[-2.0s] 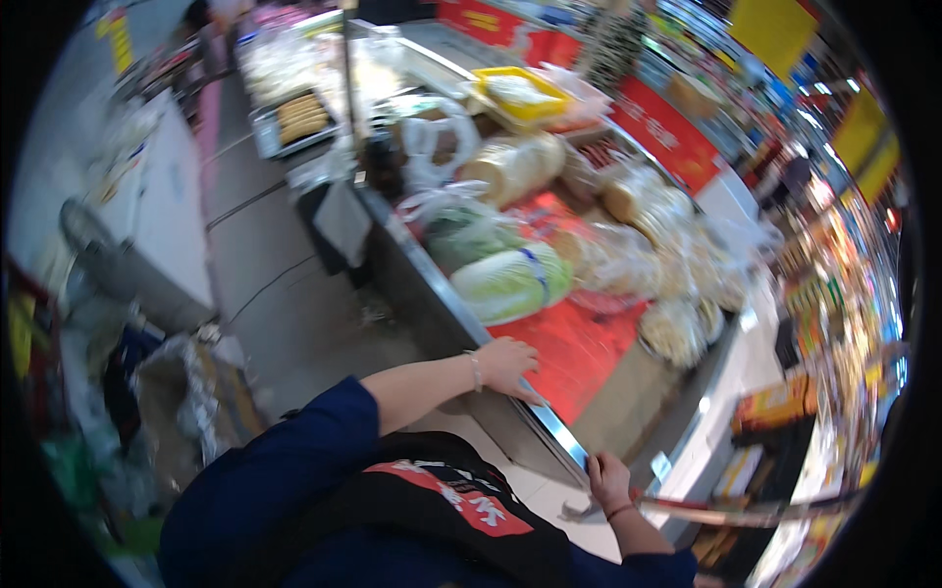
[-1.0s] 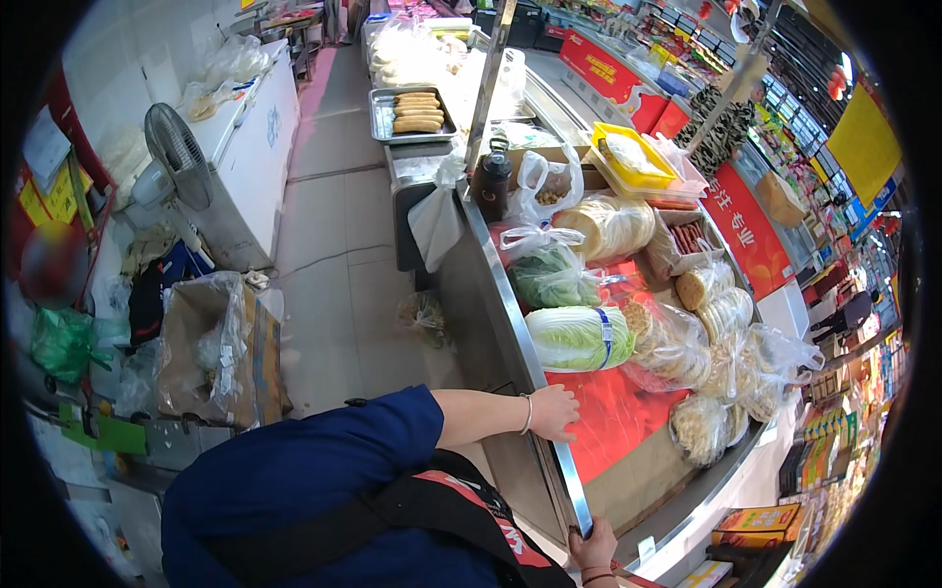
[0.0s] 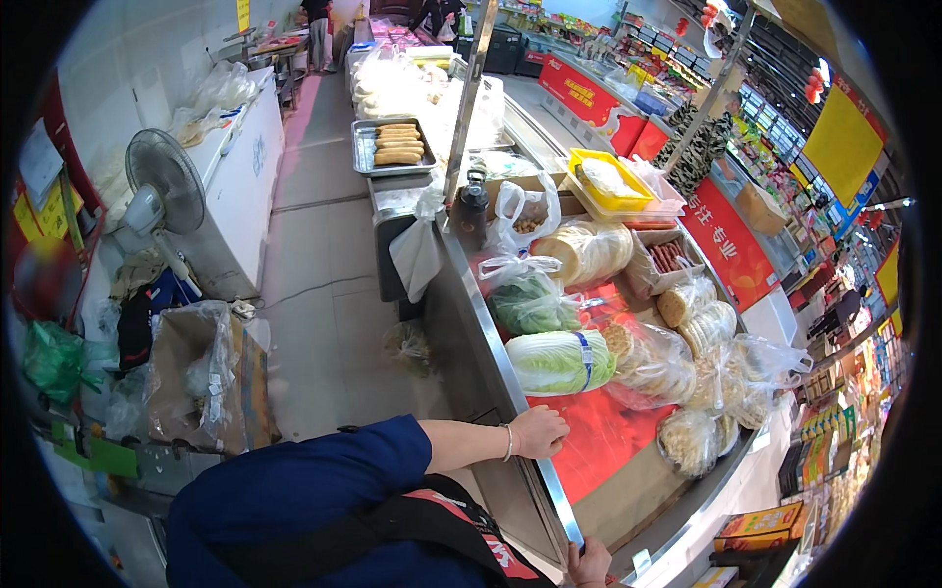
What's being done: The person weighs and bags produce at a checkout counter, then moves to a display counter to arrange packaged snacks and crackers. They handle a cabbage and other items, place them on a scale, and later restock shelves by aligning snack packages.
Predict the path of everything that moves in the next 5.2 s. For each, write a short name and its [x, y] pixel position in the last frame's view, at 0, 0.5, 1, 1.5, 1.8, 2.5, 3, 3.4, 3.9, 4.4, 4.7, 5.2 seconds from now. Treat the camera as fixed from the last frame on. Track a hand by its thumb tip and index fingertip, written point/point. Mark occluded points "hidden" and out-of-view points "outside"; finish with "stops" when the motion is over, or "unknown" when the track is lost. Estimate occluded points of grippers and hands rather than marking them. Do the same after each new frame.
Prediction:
left hand: [556, 445]/[555, 439] [556, 452]/[561, 442] [552, 460]/[545, 446] [528, 467]/[554, 446] [524, 464]/[555, 444] [527, 467]/[554, 444] [528, 457]/[549, 442] [567, 522]/[571, 520] unknown
right hand: [573, 545]/[583, 550] [592, 535]/[591, 544] [591, 512]/[584, 524] [553, 492]/[566, 485] [558, 496]/[566, 489] [538, 489]/[552, 492] [554, 477]/[563, 483] [558, 473]/[562, 482] [561, 468]/[562, 482] stops

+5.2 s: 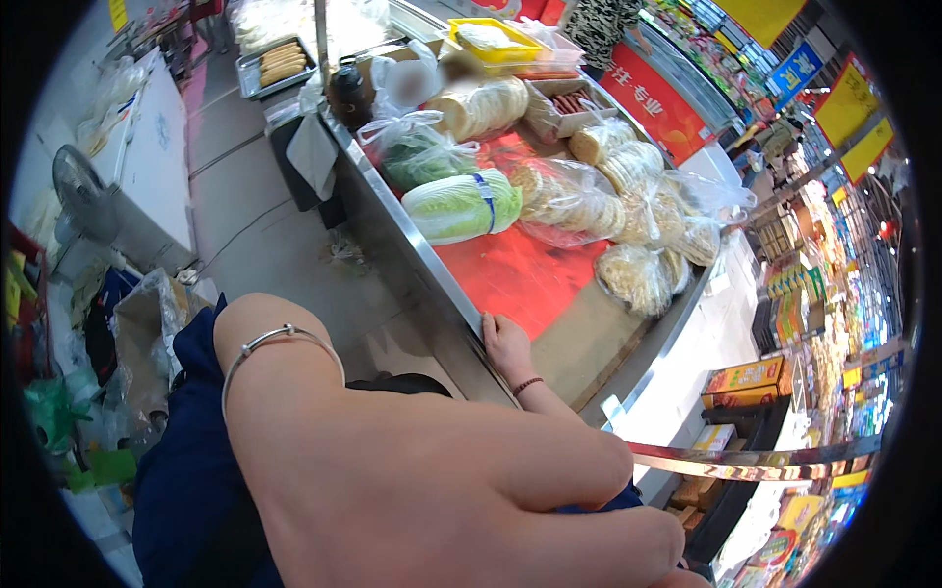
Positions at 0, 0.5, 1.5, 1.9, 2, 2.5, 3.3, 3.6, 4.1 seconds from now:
left hand: [679, 556]/outside [751, 500]/[728, 577] [568, 548]/[543, 527] [515, 549]/[509, 519] [528, 553]/[520, 525] outside/[552, 580] outside/[486, 568] [564, 405]/[552, 386] [474, 390]/[463, 388]
right hand: [485, 314]/[491, 332] [484, 314]/[489, 332] [488, 316]/[494, 334] [487, 315]/[494, 334] [488, 315]/[495, 334] [488, 315]/[495, 333] [492, 316]/[498, 333] [490, 319]/[496, 335] [476, 343]/[489, 337]

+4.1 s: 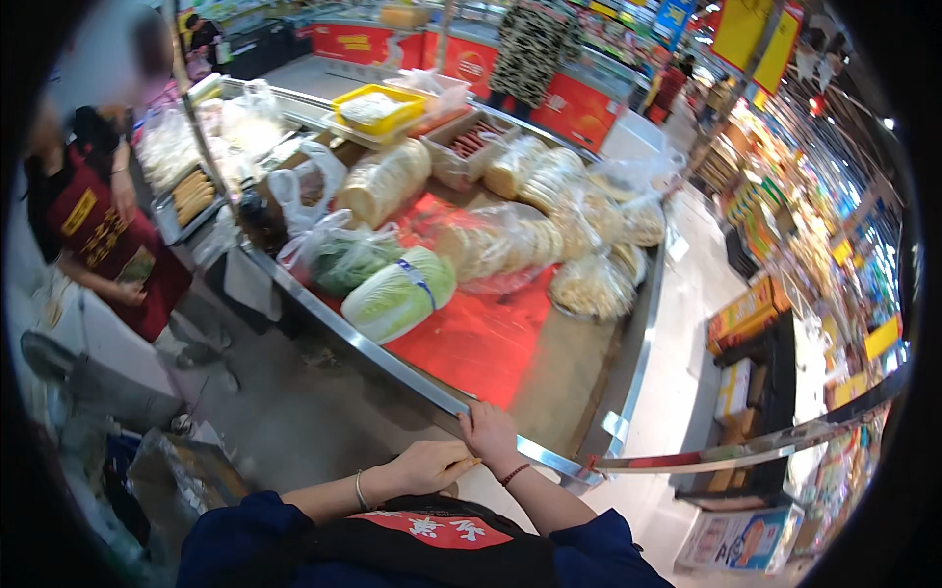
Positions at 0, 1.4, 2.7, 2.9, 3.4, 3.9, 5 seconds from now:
left hand: [473, 465]/[462, 465] [668, 548]/[660, 561] [750, 535]/[744, 539] [756, 539]/[751, 542] [764, 532]/[758, 536] [771, 498]/[770, 495] [775, 494]/[773, 492]
right hand: [461, 416]/[472, 405] [648, 563]/[650, 566] [747, 536]/[756, 519] [752, 541]/[761, 525] [761, 534]/[767, 523] [771, 530]/[772, 527] [764, 546]/[766, 542]

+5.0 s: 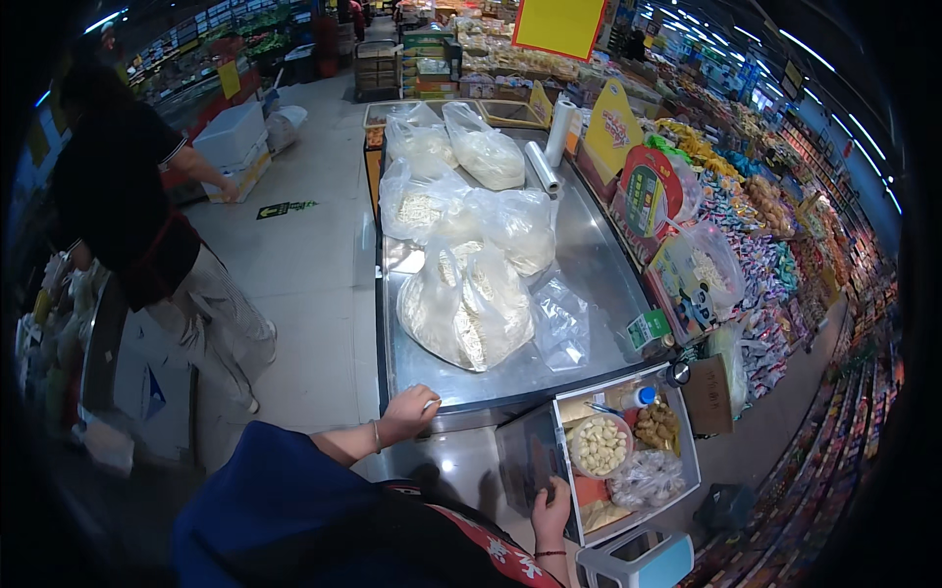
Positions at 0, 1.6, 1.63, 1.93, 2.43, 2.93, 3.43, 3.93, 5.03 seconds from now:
napa cabbage in clear plastic bag: [726, 360] [726, 360] [726, 360] [726, 358] [669, 360] [662, 368] [739, 364] stops
small cake in clear wrapper: hidden hidden hidden hidden hidden hidden [761, 326] [761, 326] [774, 357]
left hand: [439, 408]/[435, 405] [706, 519]/[710, 512] [709, 515]/[713, 509] [735, 385]/[720, 359] [689, 346]/[672, 332] [685, 345]/[664, 336] [798, 326]/[801, 313] [767, 334]/[768, 316] [786, 346]/[777, 345]
right hand: [543, 493]/[551, 481] outside outside [685, 574]/[679, 577] [703, 547]/[698, 551] [743, 488]/[739, 492] [775, 449]/[770, 453] [773, 460]/[773, 466] [753, 319]/[749, 311]

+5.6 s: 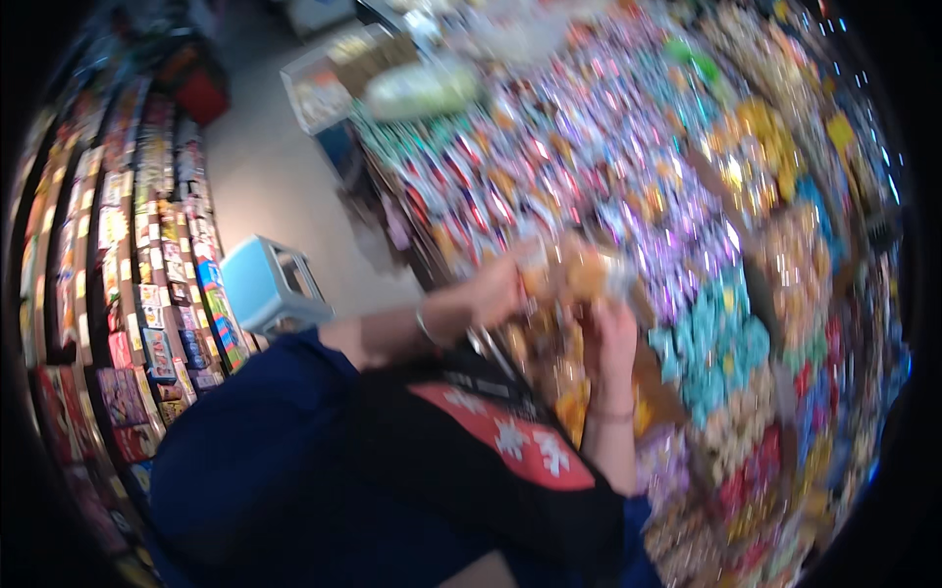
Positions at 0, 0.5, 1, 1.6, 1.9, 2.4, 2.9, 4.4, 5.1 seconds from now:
small cake in clear wrapper: [539, 272] [542, 273] [546, 294] [535, 289] [552, 299] [526, 296] [532, 317] [583, 228] [583, 228]
small cake in clear wrapper: [592, 273] [598, 300] [572, 312] [626, 320] [592, 320] [544, 331] [556, 323] [576, 248] [576, 248]
small cake in clear wrapper: hidden hidden hidden hidden hidden hidden hidden [571, 291] [556, 262]
left hand: [531, 238]/[560, 249] [526, 234]/[563, 244] [530, 278]/[561, 269] [508, 258]/[542, 257] [529, 278]/[550, 265] [530, 295]/[539, 282] [531, 303]/[548, 295] [514, 248]/[526, 241] [524, 257]/[530, 244]
right hand: [592, 306]/[588, 289] [612, 320]/[605, 295] [541, 329]/[572, 292] [622, 333]/[628, 308] [574, 330]/[599, 304] [526, 345]/[554, 309] [532, 339]/[572, 307] [560, 308]/[588, 286] [550, 295]/[556, 268]

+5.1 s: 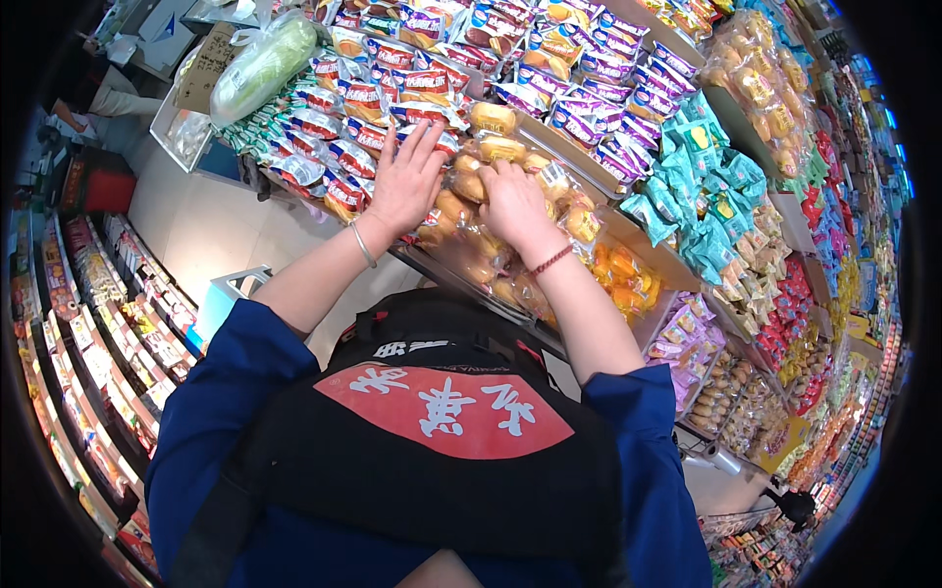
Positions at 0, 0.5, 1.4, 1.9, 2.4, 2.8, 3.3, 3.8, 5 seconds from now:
small cake in clear wrapper: [552, 181] [552, 181] [552, 181] [552, 181] [552, 181] [552, 181] [544, 188] [555, 192] [577, 208]
left hand: [440, 175]/[441, 158] [464, 182]/[474, 157] [464, 178]/[474, 157] [454, 172]/[474, 155] [453, 175]/[475, 156] [453, 179]/[478, 152] [460, 192]/[475, 169] [463, 216]/[476, 192] [425, 251]/[430, 222]
right hand: [489, 203]/[484, 171] [486, 170]/[506, 137] [533, 235]/[534, 194] [526, 236]/[510, 200] [545, 237]/[543, 225] [486, 197]/[500, 190] [558, 186]/[582, 179] [554, 198]/[574, 197] [495, 220]/[506, 198]

